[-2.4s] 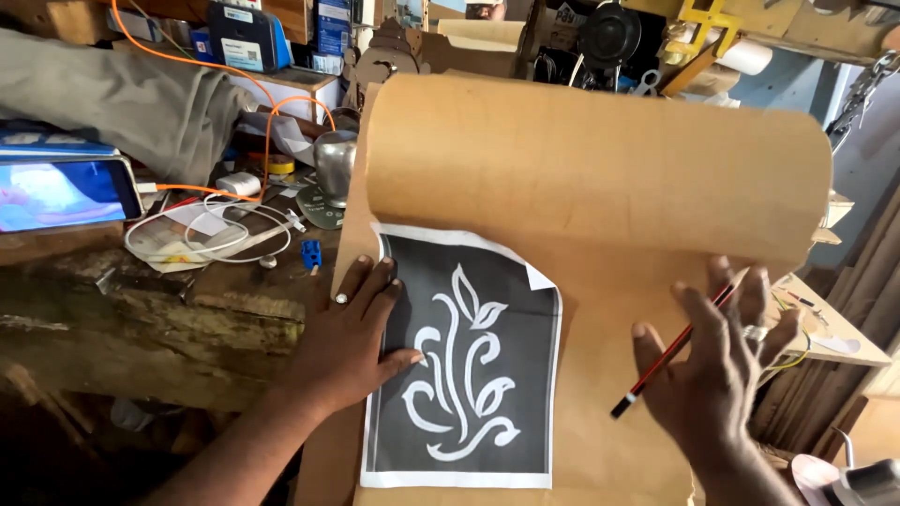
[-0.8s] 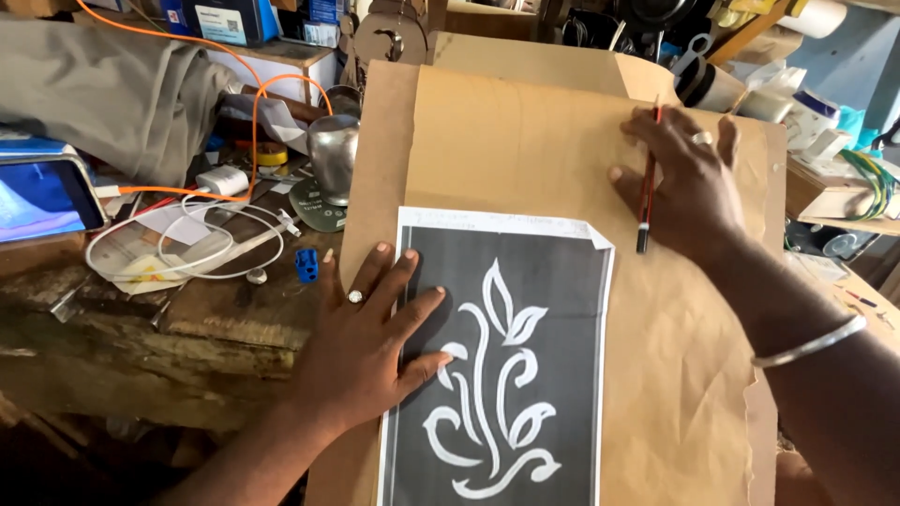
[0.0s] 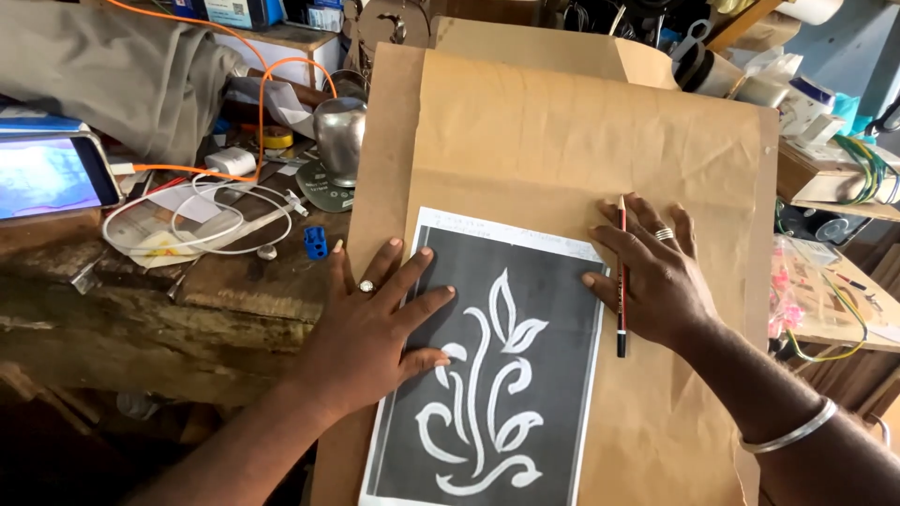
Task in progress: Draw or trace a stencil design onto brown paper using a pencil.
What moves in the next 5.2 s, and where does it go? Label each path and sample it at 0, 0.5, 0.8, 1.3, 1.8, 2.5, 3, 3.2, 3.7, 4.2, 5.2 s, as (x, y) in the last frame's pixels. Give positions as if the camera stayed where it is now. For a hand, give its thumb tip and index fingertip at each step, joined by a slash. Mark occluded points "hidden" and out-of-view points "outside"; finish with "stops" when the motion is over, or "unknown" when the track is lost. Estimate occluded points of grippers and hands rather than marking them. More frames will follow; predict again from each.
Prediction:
black and white floral stencil printout: (487, 367) (434, 384) (420, 359) (397, 278) (381, 233) (368, 200) (356, 179) (360, 175) stops
red and black pencil: (622, 275) (622, 277) (622, 277) (620, 276) (619, 277) (617, 276) (613, 277) (615, 277) (615, 276) (615, 274) (637, 200)
left hand: (448, 364)/(449, 291) (414, 356)/(452, 291) (403, 327)/(438, 272) (408, 266)/(364, 206) (425, 253)/(406, 196) (460, 272)/(426, 212) (471, 277)/(435, 223) (475, 277)/(436, 222) (477, 277)/(440, 228) (495, 300)/(442, 238) (498, 301)/(444, 235)
right hand: (589, 281)/(599, 229) (586, 284)/(596, 233) (586, 286)/(597, 234) (584, 283)/(597, 233) (584, 282)/(596, 234) (582, 280)/(594, 235) (580, 281)/(592, 233) (581, 281)/(592, 234) (582, 278)/(593, 232) (583, 276)/(593, 232) (597, 194)/(599, 186)

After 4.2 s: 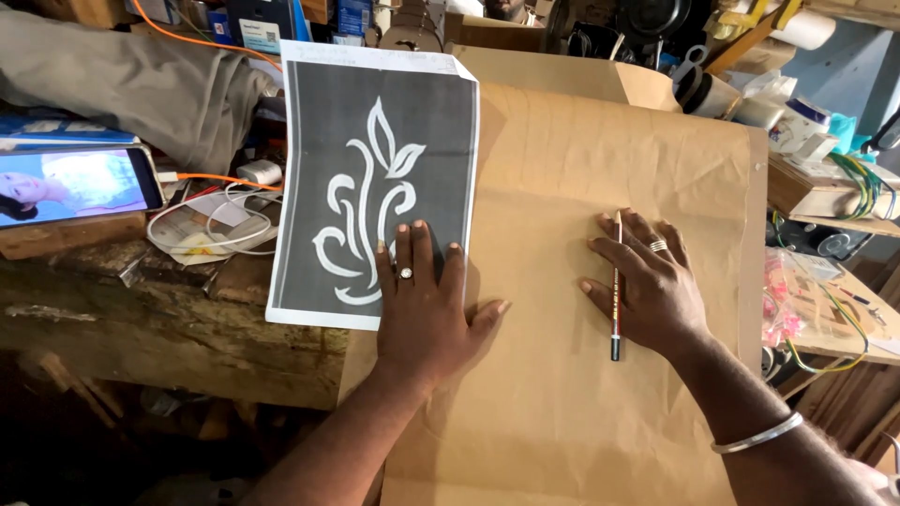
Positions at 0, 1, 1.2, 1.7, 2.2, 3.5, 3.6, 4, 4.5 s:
red and black pencil: (616, 284) (637, 213) stops
right hand: (585, 286)/(595, 243) (598, 207)/(600, 200) (610, 212)/(603, 202) stops

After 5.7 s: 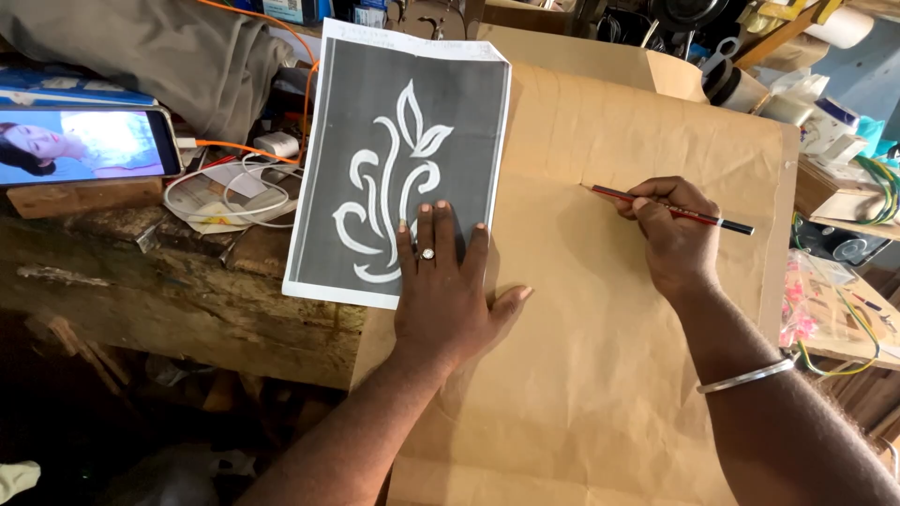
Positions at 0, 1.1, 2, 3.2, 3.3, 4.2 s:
red and black pencil: (667, 208) (666, 206) (668, 213) (674, 263) (675, 267) (697, 331)
right hand: (643, 202)/(634, 196) (642, 200)/(633, 195) (642, 209)/(636, 203) (649, 259)/(639, 254) (650, 265)/(641, 258) (668, 329)/(660, 320)

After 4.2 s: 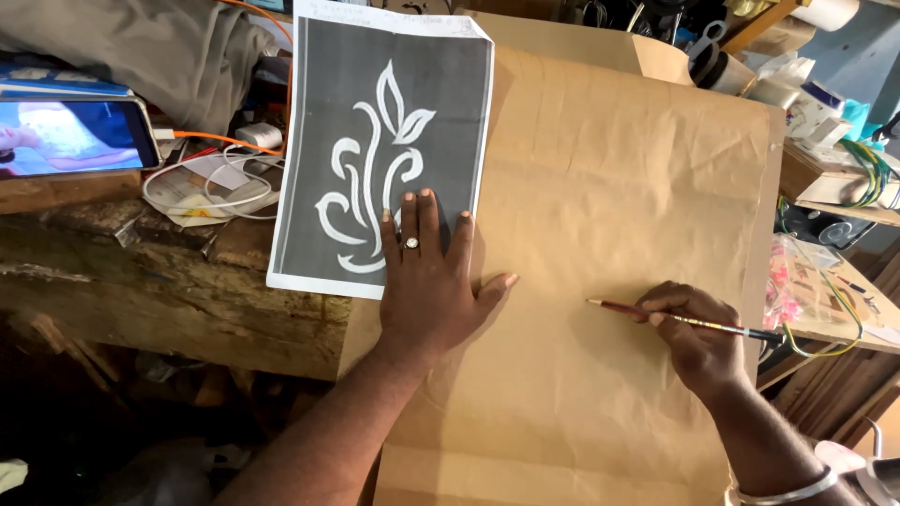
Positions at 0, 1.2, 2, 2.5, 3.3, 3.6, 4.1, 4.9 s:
red and black pencil: (685, 319) (701, 410) (680, 458) (673, 370) (654, 189) stops
right hand: (657, 317)/(648, 309) (667, 401)/(663, 394) (644, 448)/(641, 440) (661, 372)/(652, 364) (630, 179)/(623, 176) stops

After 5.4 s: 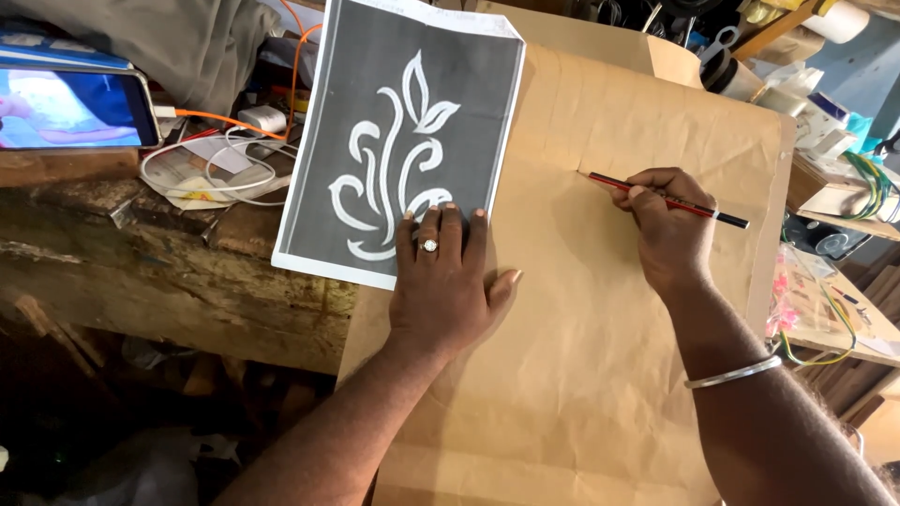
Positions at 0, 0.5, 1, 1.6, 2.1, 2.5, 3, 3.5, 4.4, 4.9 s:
red and black pencil: (662, 197) (663, 206) (665, 223) (670, 256) (676, 283) (685, 310) (696, 350) (700, 384) (690, 436) (682, 454)
right hand: (640, 190)/(633, 185) (638, 200)/(631, 195) (640, 219)/(633, 213) (644, 252)/(635, 246) (651, 280)/(641, 274) (657, 309)/(649, 301) (667, 345)/(659, 340) (675, 380)/(664, 372) (656, 428)/(652, 424) (645, 443)/(644, 438)

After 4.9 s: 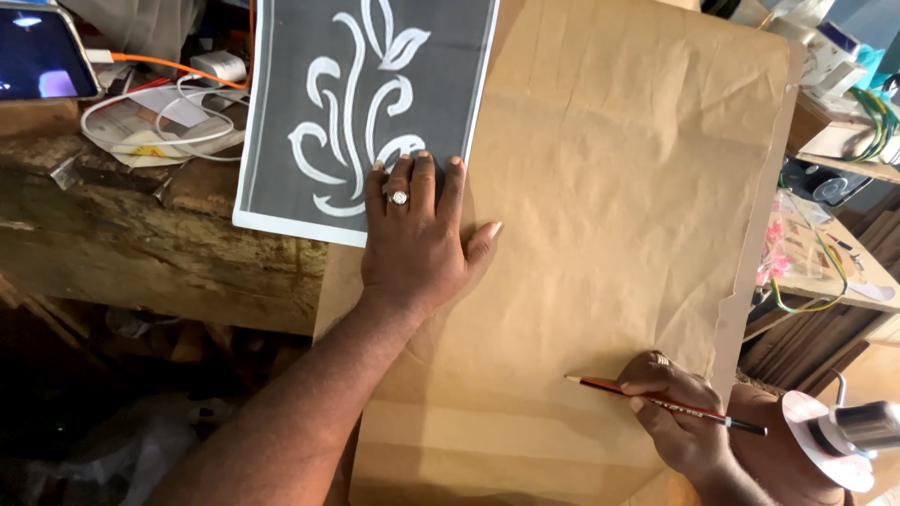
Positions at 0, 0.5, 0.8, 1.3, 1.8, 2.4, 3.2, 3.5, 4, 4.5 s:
red and black pencil: (667, 405) (705, 224) (703, 134) (710, 142) (704, 141) (696, 135) (715, 85) (709, 83) (706, 96) (706, 112)
right hand: (630, 396)/(629, 391) (675, 216)/(668, 209) (682, 126)/(678, 121) (685, 132)/(681, 125) (685, 132)/(679, 126) (672, 126)/(669, 117) (689, 74)/(685, 69) (682, 72)/(681, 66) (682, 91)/(677, 84) (683, 104)/(678, 101)

